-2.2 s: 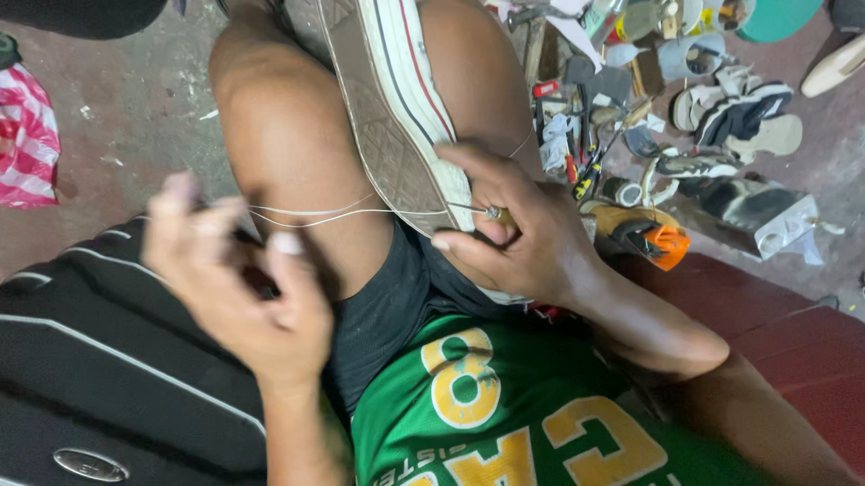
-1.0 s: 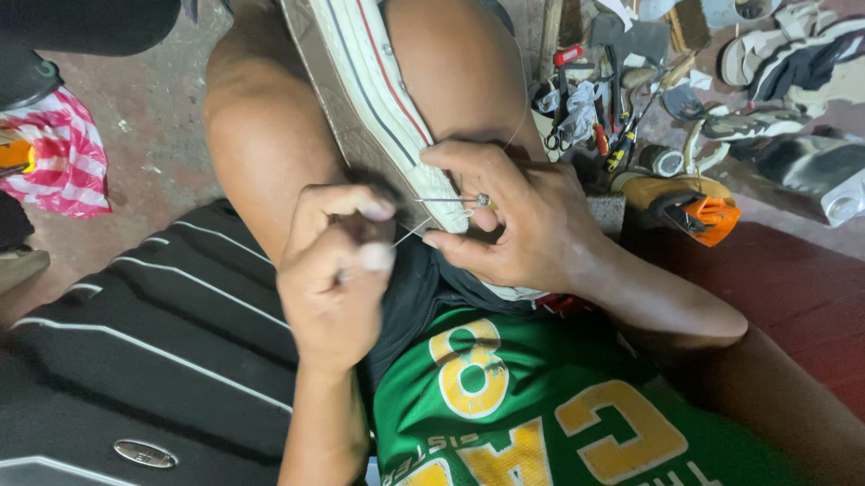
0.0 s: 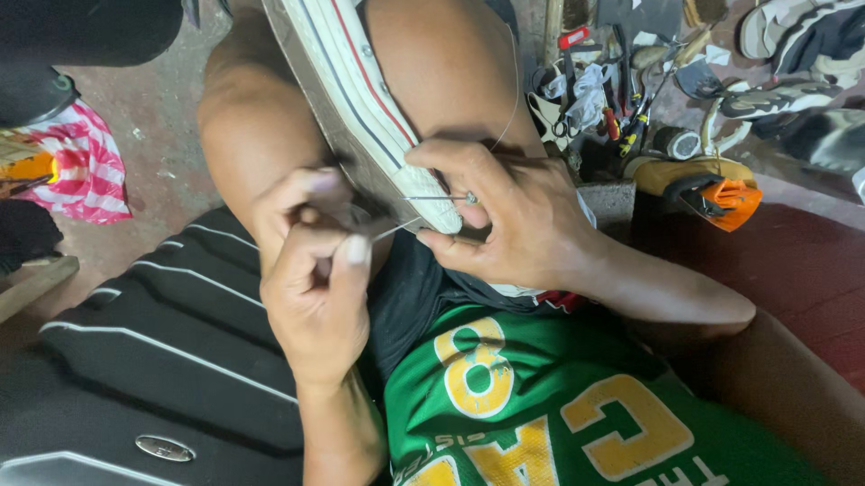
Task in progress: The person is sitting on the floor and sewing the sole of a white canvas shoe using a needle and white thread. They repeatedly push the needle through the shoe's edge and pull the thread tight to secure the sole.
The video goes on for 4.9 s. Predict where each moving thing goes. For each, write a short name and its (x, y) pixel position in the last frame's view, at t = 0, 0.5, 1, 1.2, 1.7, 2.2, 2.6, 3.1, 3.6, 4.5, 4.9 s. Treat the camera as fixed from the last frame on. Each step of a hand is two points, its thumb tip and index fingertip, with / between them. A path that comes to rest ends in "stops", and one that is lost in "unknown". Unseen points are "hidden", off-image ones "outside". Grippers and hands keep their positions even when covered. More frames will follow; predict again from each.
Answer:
stitching awl with wooden handle: (468, 197) (538, 181) (507, 164) (515, 143) (580, 190) (463, 218) (459, 208) (470, 198) (468, 194) (497, 165) (488, 183)
white thread: (397, 228) (473, 202) (421, 239) (451, 157) (393, 214) (422, 220) (421, 215) (411, 212) (404, 218) (418, 216) (410, 215)
left hand: (358, 238)/(352, 248) (429, 229)/(390, 221) (446, 246)/(380, 267) (437, 252)/(391, 263) (330, 219)/(299, 225) (439, 226)/(395, 204) (442, 222)/(397, 199) (440, 225)/(401, 190) (430, 224)/(390, 194) (444, 232)/(391, 197) (445, 227)/(387, 203)
right hand: (427, 238)/(420, 149) (495, 198)/(512, 198) (475, 185)/(492, 207) (481, 156)/(500, 193) (560, 168)/(522, 153) (505, 226)/(464, 204) (518, 233)/(465, 197) (497, 205)/(466, 192) (488, 195)/(460, 186) (483, 189)/(483, 188) (464, 204)/(480, 195)

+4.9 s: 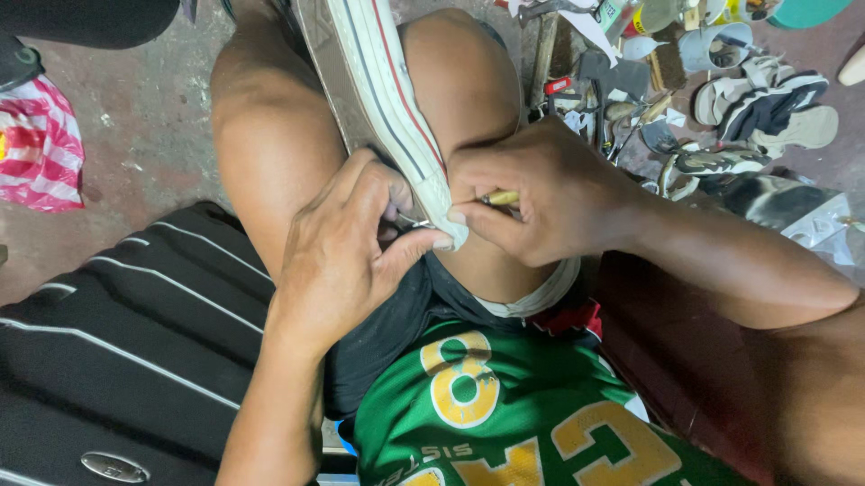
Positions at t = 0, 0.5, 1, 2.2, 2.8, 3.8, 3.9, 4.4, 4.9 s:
white canvas shoe: (372, 105) (393, 110) (423, 102) (380, 128) (372, 118) (372, 83) (383, 85) (382, 102) (377, 109)
stitching awl with wooden handle: (492, 198) (479, 196) (504, 200) (435, 224) (471, 213) (534, 204) (532, 210) (489, 222) (540, 235)
white thread: (416, 223) (401, 216) (424, 247) (409, 242) (404, 244) (481, 199) (489, 199) (456, 219) (485, 256)
left hand: (449, 238)/(394, 209) (317, 219)/(262, 190) (374, 263)/(374, 268) (396, 230)/(379, 216) (431, 235)/(397, 210) (459, 243)/(445, 208) (447, 237)/(438, 198) (448, 248)/(443, 238) (444, 262)/(450, 205)
right hand: (467, 216)/(484, 209) (487, 196)/(503, 196) (513, 196)/(523, 198) (486, 248)/(472, 229) (456, 236)/(525, 214) (500, 220)/(536, 198) (487, 223)/(491, 184) (464, 255)/(472, 218) (504, 266)/(512, 253)

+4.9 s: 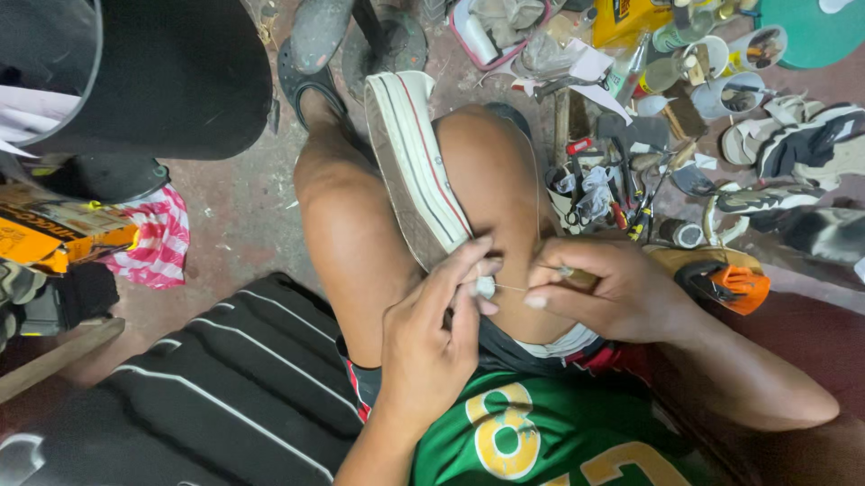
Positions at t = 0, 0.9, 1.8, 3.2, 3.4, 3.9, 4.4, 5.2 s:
white canvas shoe: (419, 175) (410, 161) (413, 170) (422, 176) (418, 172) (426, 170) stops
stitching awl with wooden handle: (565, 271) hidden (506, 261) (535, 264) (523, 257) (490, 236) (476, 237) (517, 236)
white thread: (511, 288) (501, 212) (457, 269) (408, 234) (451, 261) (462, 263) (434, 281) (453, 259)
left hand: (477, 295)/(479, 246) (506, 294)/(447, 214) (443, 282)/(430, 271) (446, 289)/(413, 254) (458, 276)/(430, 268) (463, 269)/(444, 256) (461, 272)/(429, 284) (433, 272)/(420, 268)
right hand: (534, 300)/(542, 289) (621, 188)/(616, 167) (468, 283)/(464, 244) (517, 319)/(510, 216) (503, 316)/(502, 210) (467, 297)/(465, 209) (469, 288)/(461, 211) (488, 287)/(485, 207)

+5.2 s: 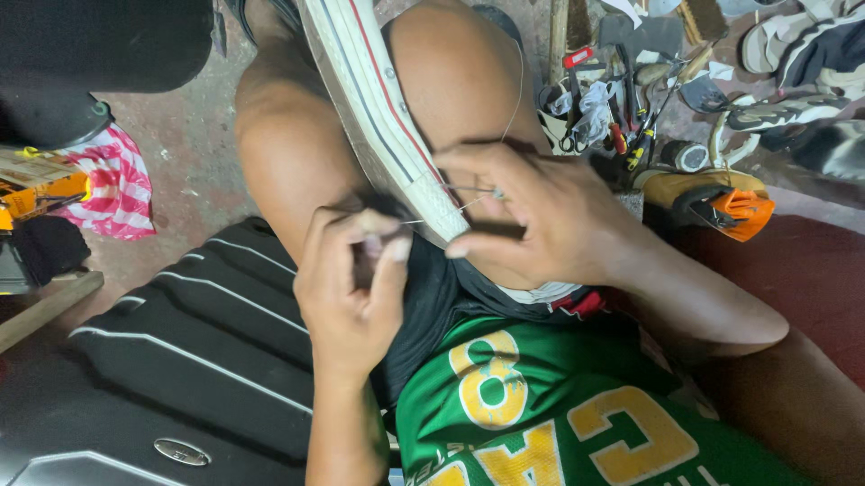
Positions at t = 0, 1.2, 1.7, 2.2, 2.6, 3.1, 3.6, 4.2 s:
white canvas shoe: (373, 108) (371, 111) (372, 103) (369, 100) (363, 108) (366, 116) (376, 130) (380, 126)
stitching awl with wooden handle: (492, 193) hidden (466, 221) (462, 210) (466, 207) (471, 204) (489, 188) (495, 180)
white thread: (419, 221) (368, 209) (429, 225) (434, 222) (420, 211) (412, 215) (414, 217) (408, 241)
left hand: (397, 238)/(381, 234) (285, 216)/(257, 231) (447, 234)/(402, 209) (449, 232)/(400, 207) (442, 226)/(393, 205) (438, 232)/(393, 204) (440, 231)/(389, 199) (345, 251)/(367, 256)
right hand: (460, 253)/(453, 159) (582, 147)/(561, 158) (519, 230)/(470, 208) (520, 237)/(474, 202) (510, 210)/(481, 198) (497, 204)/(468, 201) (462, 207)/(473, 201) (469, 194)/(487, 195)

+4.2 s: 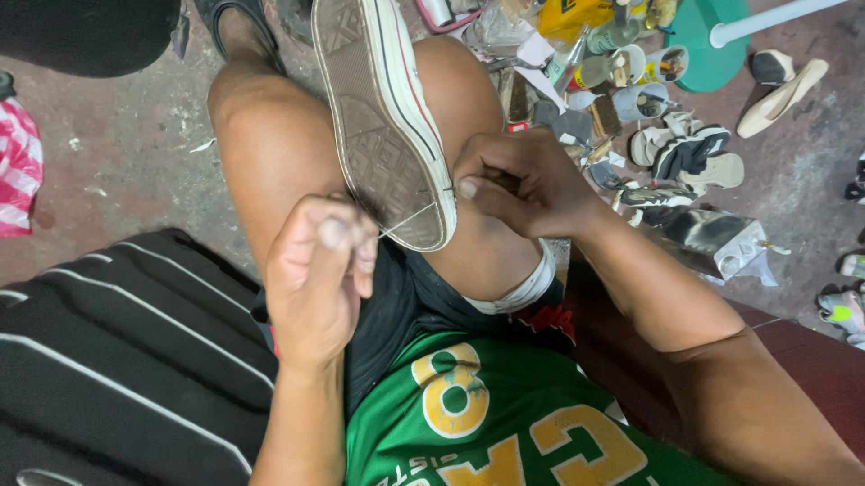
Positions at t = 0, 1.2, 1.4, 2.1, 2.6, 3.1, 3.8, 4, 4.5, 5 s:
white canvas shoe: (384, 115) (392, 109) (392, 113) (386, 86) (399, 73) (402, 68) (399, 71) (402, 73) (403, 73) (392, 88)
stitching awl with wooden handle: (487, 178) (453, 200) (472, 194) (493, 199) (493, 204) (493, 209) (505, 179) (530, 206) (503, 213) (495, 213)
white thread: (406, 220) (428, 212) (431, 213) (463, 202) (462, 207) (478, 188) (462, 185) (479, 208) (448, 222) (468, 216)
left hand: (345, 220)/(364, 229) (417, 208)/(404, 194) (422, 210)/(411, 199) (461, 220)/(404, 165) (459, 200)/(453, 187) (462, 209)/(461, 163) (441, 200)/(429, 183) (443, 216)/(443, 178) (477, 238)/(462, 136) (476, 245)/(440, 135)
right hand: (461, 189)/(477, 192) (453, 216)/(492, 195) (457, 218)/(518, 201) (497, 204)/(540, 192) (472, 253)/(504, 223) (486, 218)/(509, 212) (476, 222)/(477, 166) (495, 231)/(501, 216) (476, 234)/(479, 217) (667, 56)/(675, 48)

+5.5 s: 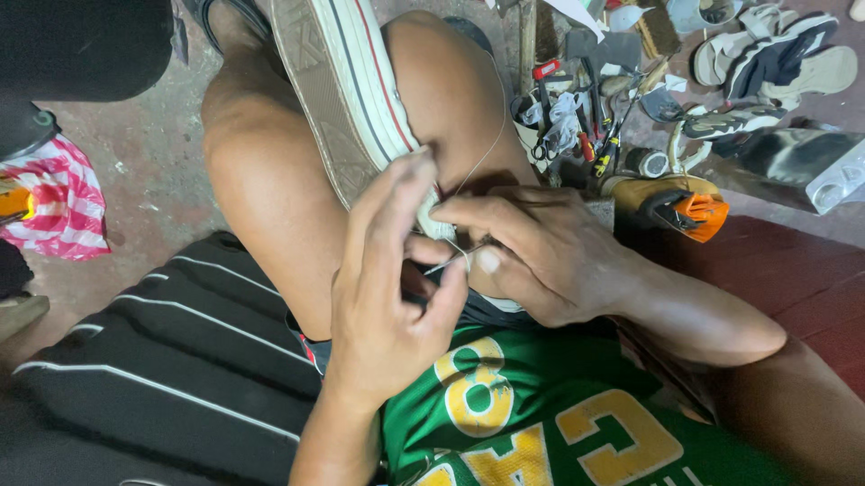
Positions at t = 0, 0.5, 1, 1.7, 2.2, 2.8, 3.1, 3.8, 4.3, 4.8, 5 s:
white canvas shoe: (351, 105) (369, 124) (365, 123) (355, 132) (367, 129) (358, 117) (358, 117) (358, 120) (358, 120) (366, 133) (368, 128)
stitching awl with wooden handle: (483, 224) (475, 224) (466, 226) (463, 228) (517, 228) (450, 219) (441, 221) (511, 206) (511, 175) (507, 166) (565, 154)
white thread: (457, 251) (422, 232) (395, 246) (360, 247) (406, 230) (397, 241) (321, 247) (460, 222) (462, 167) (455, 163) (386, 234)
left hand: (454, 257)/(407, 171) (405, 244)/(387, 232) (305, 302)/(332, 299) (276, 253)/(265, 300) (403, 240)/(367, 222) (411, 244)/(386, 239) (425, 235)/(400, 262) (411, 241)/(382, 228) (427, 241)/(389, 248) (418, 241)/(383, 247) (317, 237)/(297, 233)
right hand: (484, 253)/(450, 200) (434, 258)/(424, 205) (418, 260)/(412, 207) (418, 253)/(413, 210) (495, 279)/(478, 173) (428, 263)/(414, 173) (423, 255)/(408, 173) (484, 228)/(495, 211) (497, 190)/(514, 220) (486, 165)/(500, 198) (584, 108)/(541, 147)

